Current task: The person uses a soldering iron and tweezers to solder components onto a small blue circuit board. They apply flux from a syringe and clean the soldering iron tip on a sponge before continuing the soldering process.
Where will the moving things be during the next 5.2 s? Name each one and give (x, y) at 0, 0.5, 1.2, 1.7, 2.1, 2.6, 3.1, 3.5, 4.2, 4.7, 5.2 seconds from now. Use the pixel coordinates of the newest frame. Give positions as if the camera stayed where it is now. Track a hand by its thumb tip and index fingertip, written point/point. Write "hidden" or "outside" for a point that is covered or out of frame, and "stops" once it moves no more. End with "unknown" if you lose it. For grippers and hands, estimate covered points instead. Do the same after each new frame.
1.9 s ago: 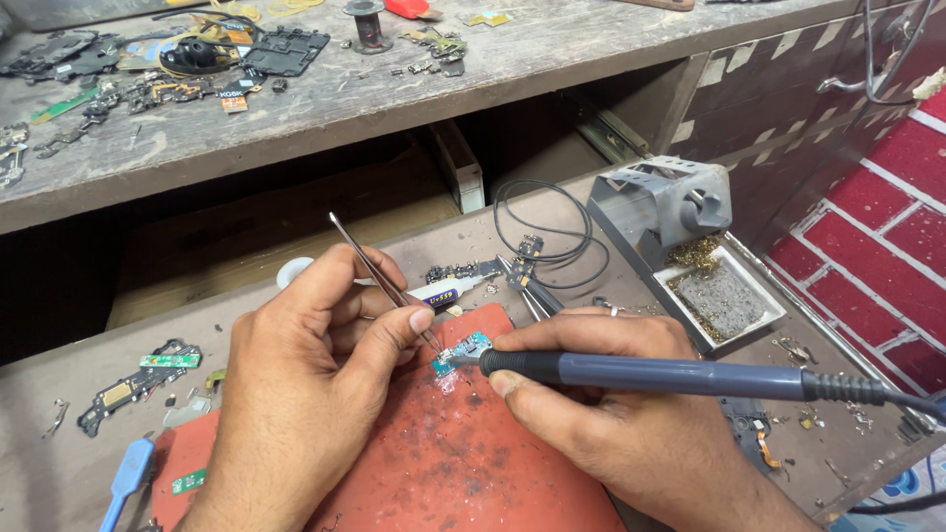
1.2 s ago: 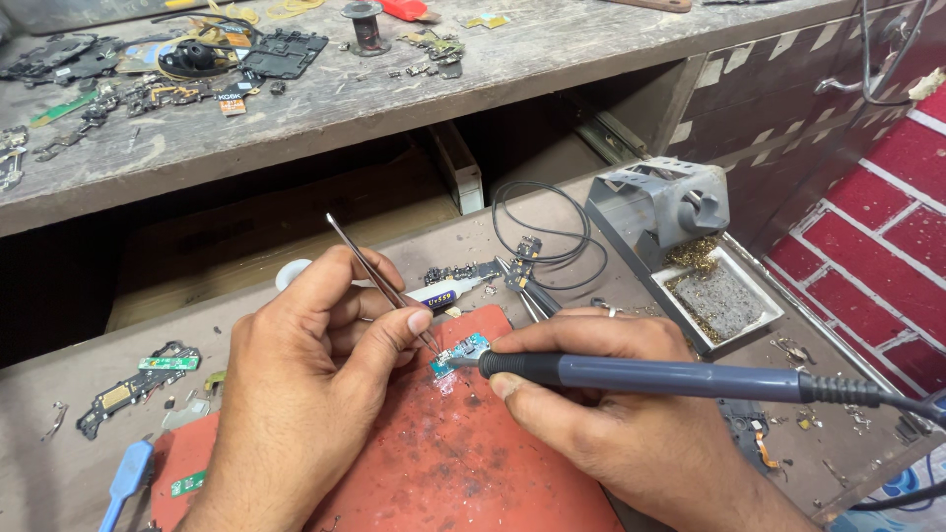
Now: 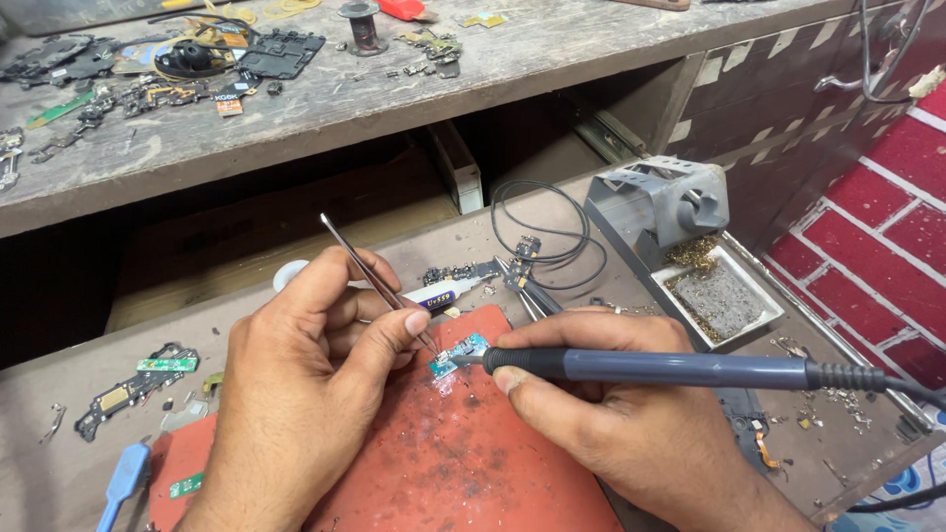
blue-handled soldering iron: (668, 368) (664, 374) (715, 352) (720, 353) (753, 339) (754, 332) (711, 347) (738, 349) (736, 345) (728, 347) (719, 349)
dark metal tweezers: (378, 285) (379, 286) (326, 252) (310, 250) (295, 248) (238, 239) (185, 221) (250, 237) (254, 252) (257, 242) (298, 256)
flux syringe with blue label: (426, 297) (426, 297) (426, 297) (397, 306) (373, 262) (350, 255) (284, 239) (319, 245) (335, 239) (319, 226) (354, 256)
left hand: (415, 318)/(396, 299) (416, 317)/(399, 300) (343, 278)/(352, 258) (377, 338)/(365, 295) (378, 290)/(352, 264) (343, 276)/(336, 254) (300, 239)/(286, 221) (324, 233)/(328, 216) (337, 228)/(241, 112) (360, 268)/(164, 116) (382, 283)/(246, 157)
right hand: (511, 384)/(502, 358) (508, 387)/(497, 362) (555, 342)/(546, 308) (566, 328)/(558, 295) (642, 289)/(632, 254) (660, 281)/(649, 242) (607, 305)/(627, 225) (686, 271)/(624, 222) (671, 271)/(600, 244) unknown

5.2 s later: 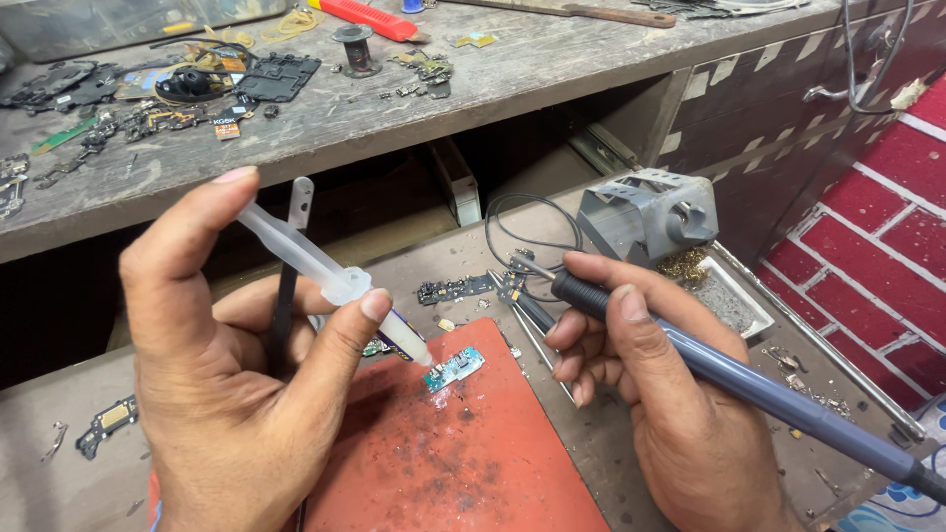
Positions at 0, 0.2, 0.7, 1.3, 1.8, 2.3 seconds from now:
blue-handled soldering iron: (702, 361) (703, 362) (697, 367) (696, 367) (620, 418) (559, 439)
left hand: (370, 304)/(234, 187) (370, 305)/(237, 191) (371, 305)/(235, 196) (377, 307)/(243, 202) (371, 306)/(237, 202) (364, 307)/(226, 205)
right hand: (635, 294)/(572, 267) (630, 297)/(569, 268) (618, 299)/(563, 272) (613, 300)/(557, 276) (526, 369)/(502, 316) (501, 422)/(472, 368)

